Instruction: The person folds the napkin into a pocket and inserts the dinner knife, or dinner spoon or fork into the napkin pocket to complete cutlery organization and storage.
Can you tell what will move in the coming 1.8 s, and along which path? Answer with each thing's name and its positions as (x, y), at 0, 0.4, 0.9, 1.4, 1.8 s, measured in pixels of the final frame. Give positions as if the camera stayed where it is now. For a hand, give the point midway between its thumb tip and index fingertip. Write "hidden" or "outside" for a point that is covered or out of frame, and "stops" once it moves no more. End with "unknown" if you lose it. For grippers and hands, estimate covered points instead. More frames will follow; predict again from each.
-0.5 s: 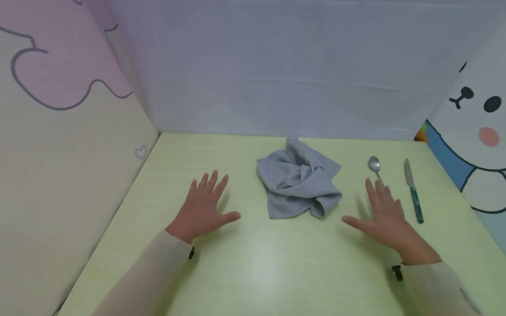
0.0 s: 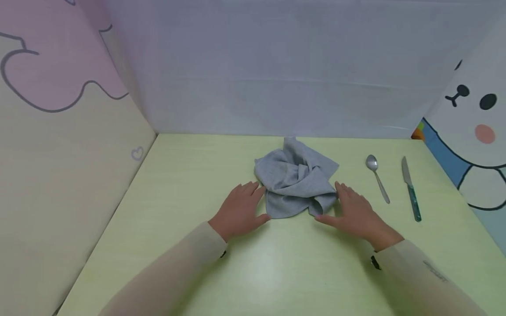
left hand: (266, 202) (270, 195) (272, 193) (260, 172) (250, 141)
right hand: (326, 199) (325, 199) (329, 197) (342, 181) (353, 141)

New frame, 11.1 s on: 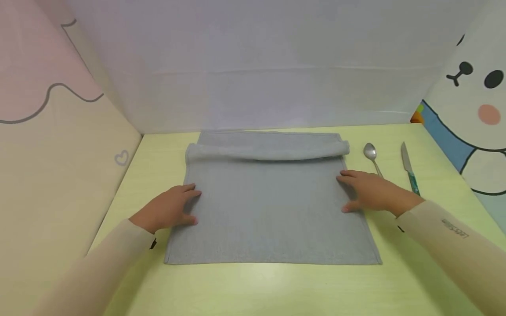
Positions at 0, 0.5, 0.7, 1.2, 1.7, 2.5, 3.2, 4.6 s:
gray cloth napkin: (270, 189) (272, 194) (272, 194) (271, 194) (271, 194) (272, 203) stops
left hand: (196, 207) (201, 181) (207, 158) (212, 162) (212, 166) (213, 171) (213, 171) (196, 138)
right hand: (338, 193) (334, 167) (324, 153) (317, 157) (316, 156) (318, 160) (318, 160) (331, 137)

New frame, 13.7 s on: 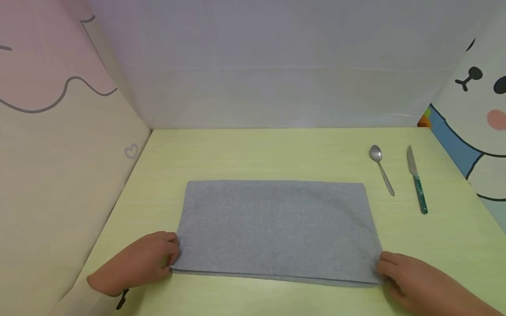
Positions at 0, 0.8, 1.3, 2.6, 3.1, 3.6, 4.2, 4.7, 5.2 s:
left hand: (164, 266) (191, 215) (211, 202) (271, 202) (253, 202) (217, 202) (205, 216) (203, 220) (194, 233)
right hand: (383, 287) (359, 224) (340, 210) (277, 193) (290, 194) (327, 197) (341, 230) (343, 232) (354, 238)

